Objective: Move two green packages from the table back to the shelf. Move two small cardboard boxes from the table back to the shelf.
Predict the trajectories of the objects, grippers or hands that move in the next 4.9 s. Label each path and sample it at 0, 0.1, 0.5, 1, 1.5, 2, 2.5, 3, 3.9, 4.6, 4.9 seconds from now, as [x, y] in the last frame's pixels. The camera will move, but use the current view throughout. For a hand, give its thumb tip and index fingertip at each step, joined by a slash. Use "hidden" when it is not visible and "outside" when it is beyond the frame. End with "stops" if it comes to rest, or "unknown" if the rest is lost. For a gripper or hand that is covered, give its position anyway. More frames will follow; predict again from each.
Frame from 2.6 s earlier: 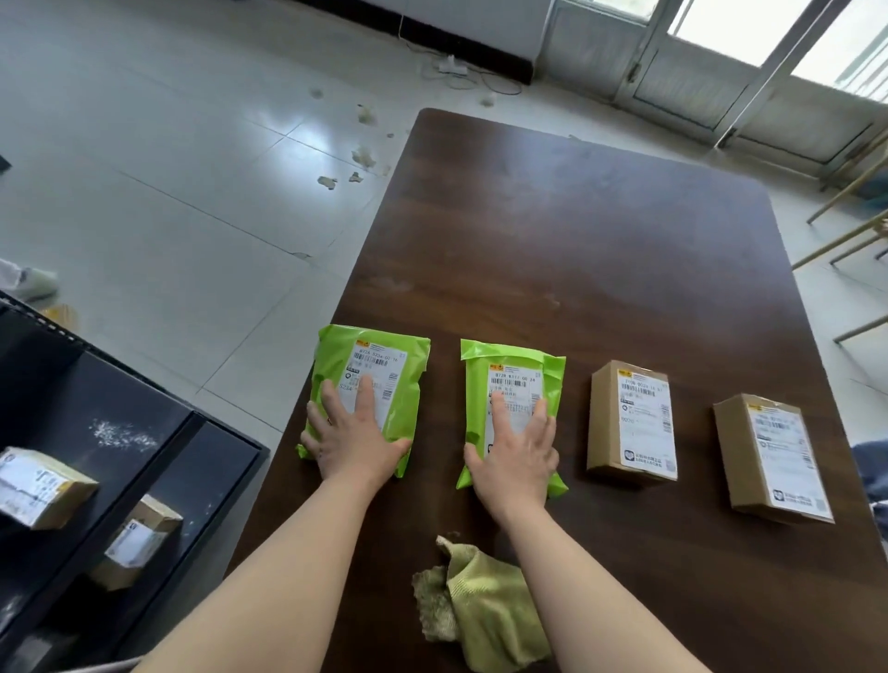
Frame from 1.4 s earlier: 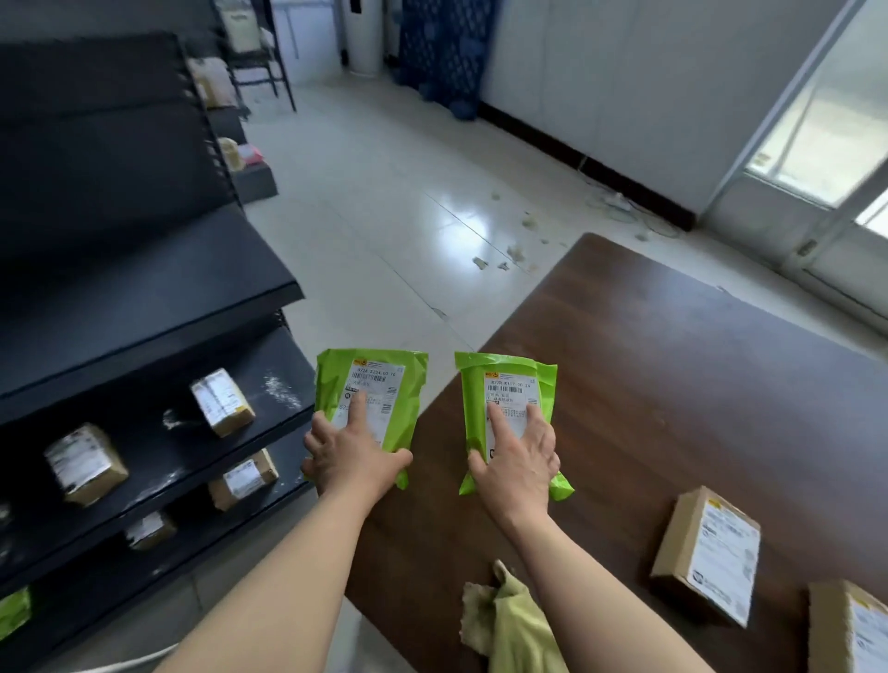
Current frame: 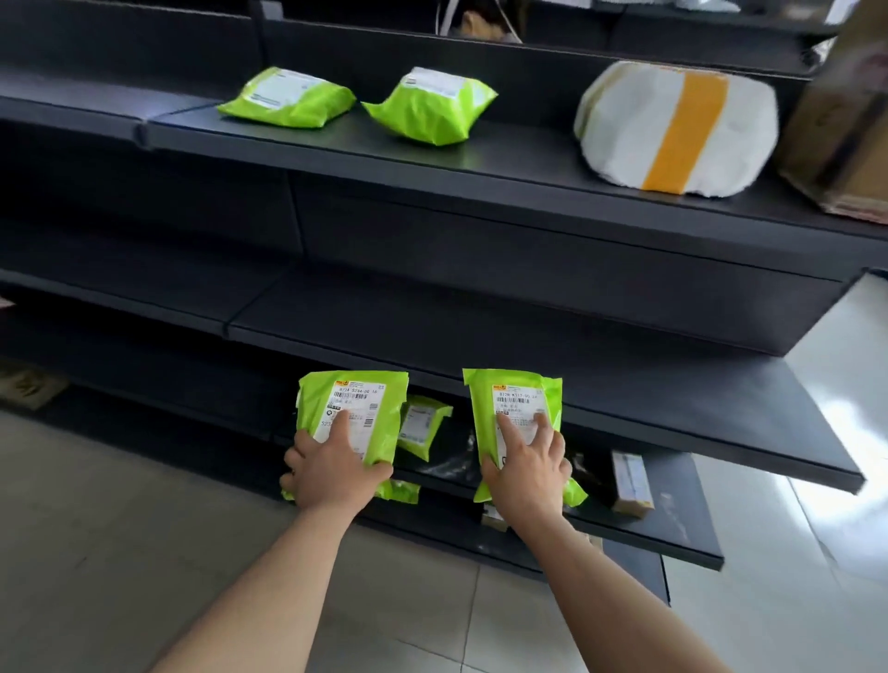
flat green mailer package: [351, 423] [334, 419] [291, 370] [292, 323] [302, 296] stops
green mailer package with flared corners: [519, 427] [500, 417] [443, 354] [420, 317] [405, 311] [397, 314] [396, 305] stops
left hand: [388, 463]/[342, 411] [369, 455]/[325, 406] [325, 390]/[284, 356] [317, 335]/[285, 309] [315, 309]/[299, 284] [324, 308]/[305, 285] [325, 304]/[304, 277] [379, 285]/[383, 286] outside outside unknown
right hand: [485, 452]/[502, 411] [467, 441]/[484, 399] [415, 374]/[428, 340] [395, 332]/[405, 303] [375, 319]/[392, 294] [368, 316]/[385, 295] [363, 304]/[391, 288] [418, 310]/[437, 303] outside unknown

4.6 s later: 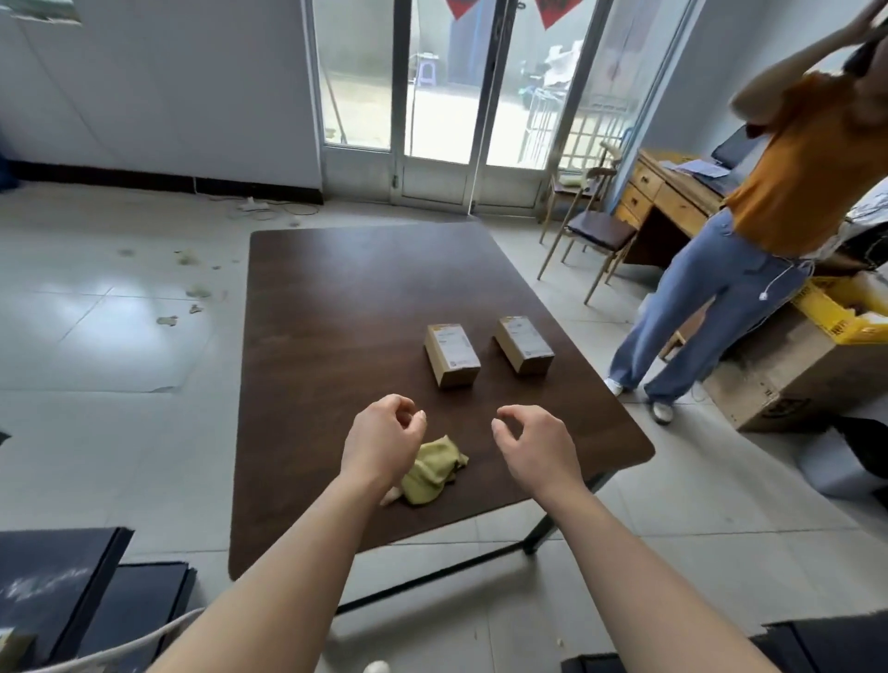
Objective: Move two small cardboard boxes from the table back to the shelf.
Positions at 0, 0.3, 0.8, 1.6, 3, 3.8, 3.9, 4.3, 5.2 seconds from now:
small cardboard box with white label: [451, 355] [451, 355] [454, 347] [440, 364] [126, 541] outside outside outside outside
small taped cardboard box with white label: [523, 346] [523, 346] [523, 346] [520, 338] [259, 398] outside outside outside outside
left hand: [419, 408]/[413, 407] [442, 363]/[434, 360] [473, 344]/[455, 331] [477, 362]/[454, 344] [213, 518]/[138, 539] outside outside outside outside
right hand: [496, 418]/[499, 408] [509, 374]/[513, 368] [524, 331]/[525, 328] [510, 349]/[517, 324] [268, 447]/[241, 390] outside outside outside outside

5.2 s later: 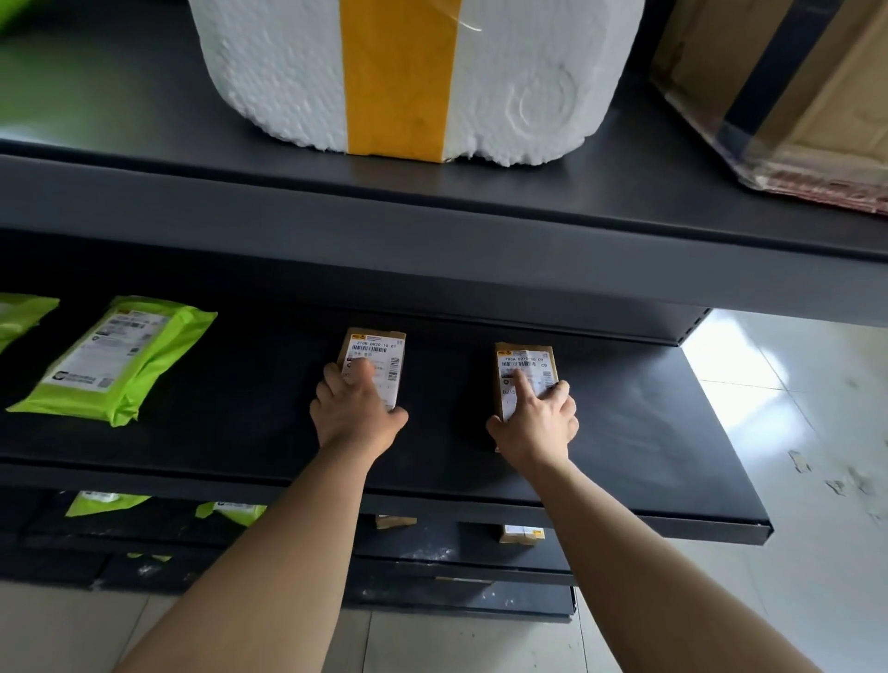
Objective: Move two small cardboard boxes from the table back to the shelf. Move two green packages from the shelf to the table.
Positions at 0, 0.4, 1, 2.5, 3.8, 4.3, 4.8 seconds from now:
crumpled green mailer package: [105, 502] [105, 502] [105, 502] [105, 502] [134, 457] [124, 479] [134, 546]
green mailer package with folded top: [233, 512] [233, 512] [233, 512] [233, 512] [248, 473] [223, 498] [238, 612]
left hand: [399, 409]/[362, 368] [407, 400]/[367, 368] [297, 478]/[295, 475] [54, 548]/[60, 538] [114, 485]/[110, 456] [97, 510]/[99, 477] [86, 583]/[108, 534]
right hand: [491, 414]/[519, 369] [485, 411]/[529, 363] [433, 477]/[439, 441] [167, 536]/[183, 510] [217, 494]/[245, 458] [190, 522]/[216, 481] [178, 645]/[231, 596]

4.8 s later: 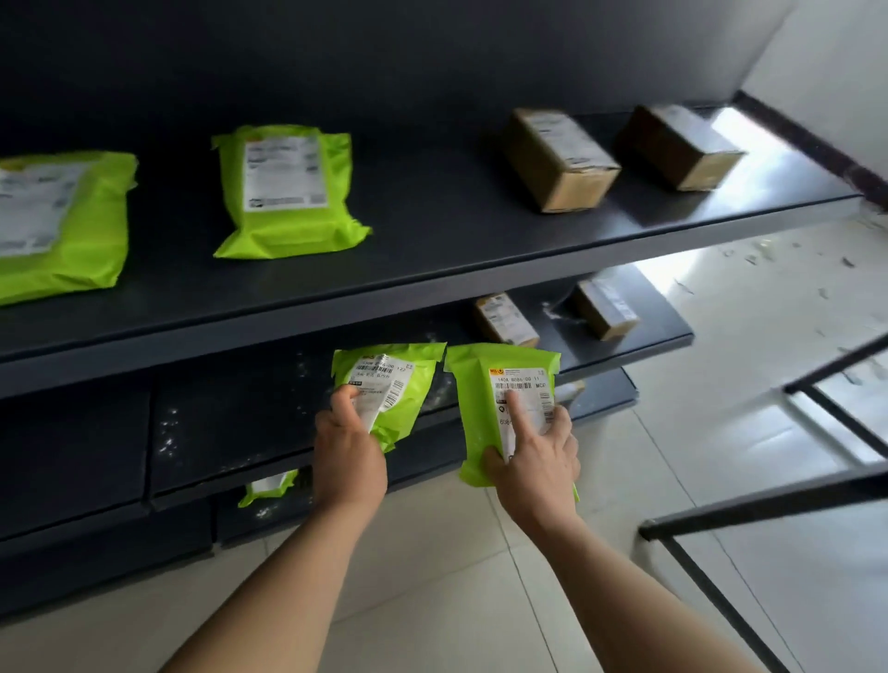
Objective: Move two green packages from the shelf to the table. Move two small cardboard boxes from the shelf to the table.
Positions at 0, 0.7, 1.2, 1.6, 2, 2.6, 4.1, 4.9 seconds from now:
crumpled green mailer package: [386, 390] outside outside outside outside outside outside outside
green mailer package with folded top: [506, 411] outside outside outside outside outside hidden hidden
left hand: [356, 439]/[350, 390] outside outside outside outside outside [664, 382]/[648, 377] [548, 333]/[515, 316]
right hand: [487, 444]/[513, 386] outside outside outside outside outside [770, 368]/[751, 348] [614, 340]/[613, 319]

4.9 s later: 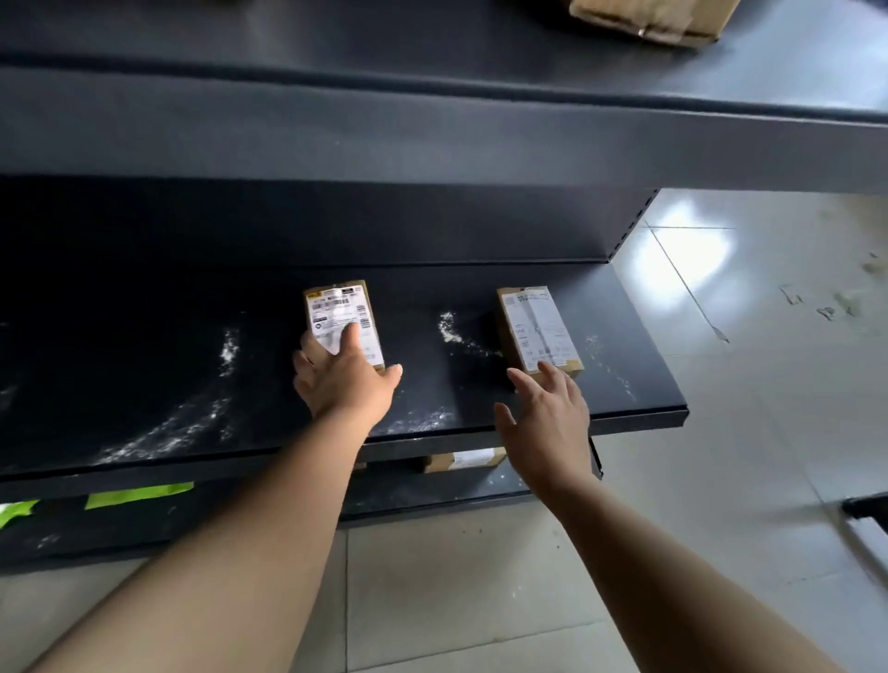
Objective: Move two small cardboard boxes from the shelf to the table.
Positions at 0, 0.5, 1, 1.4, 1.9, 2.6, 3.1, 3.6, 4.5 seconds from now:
small cardboard box with barcode label: [344, 326] [348, 330] [339, 338] [343, 340] [349, 335] [653, 420] hidden hidden hidden
small cardboard box with taped-over label: [538, 332] [531, 326] [499, 327] [496, 342] [503, 340] outside hidden hidden hidden
left hand: [398, 362]/[350, 323] [389, 368]/[347, 316] [383, 379]/[330, 322] [387, 384]/[334, 320] [392, 390]/[337, 307] outside/[756, 359] unknown
right hand: [500, 397]/[512, 359] [502, 358]/[530, 308] [494, 337]/[545, 312] [502, 330]/[546, 327] [498, 373]/[566, 323] outside unknown

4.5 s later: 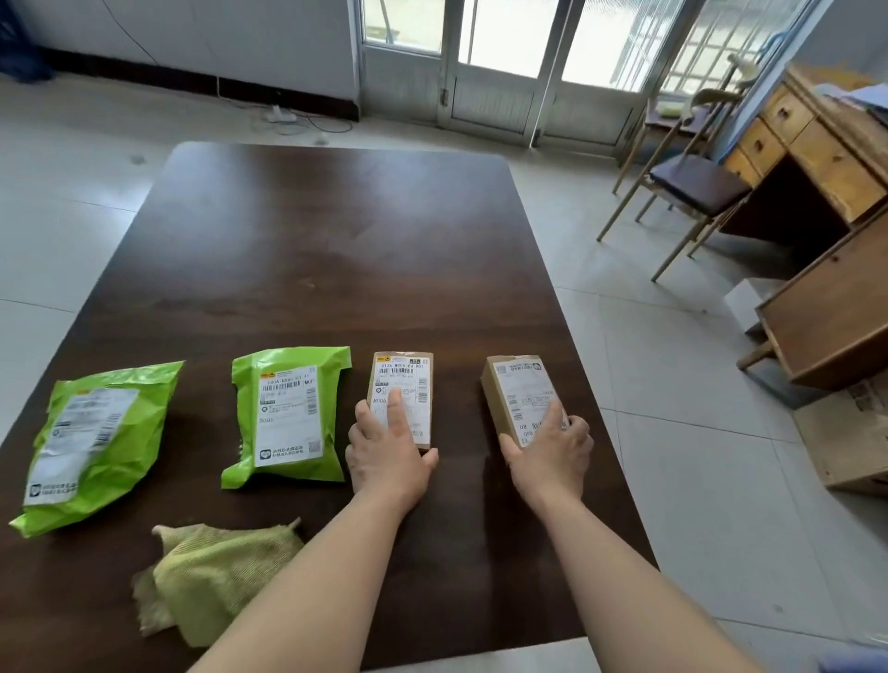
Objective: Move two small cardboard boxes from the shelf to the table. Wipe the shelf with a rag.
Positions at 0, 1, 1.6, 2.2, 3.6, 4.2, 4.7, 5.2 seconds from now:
yellow-green rag: [215, 576] [215, 576] [234, 571] [183, 553] hidden hidden hidden hidden
left hand: [435, 442]/[389, 383] [345, 417]/[350, 424] [172, 573]/[156, 572] [116, 560]/[93, 557] unknown
right hand: [504, 429]/[563, 398] [440, 422]/[470, 380] [279, 535]/[292, 513] [245, 522]/[233, 513] unknown

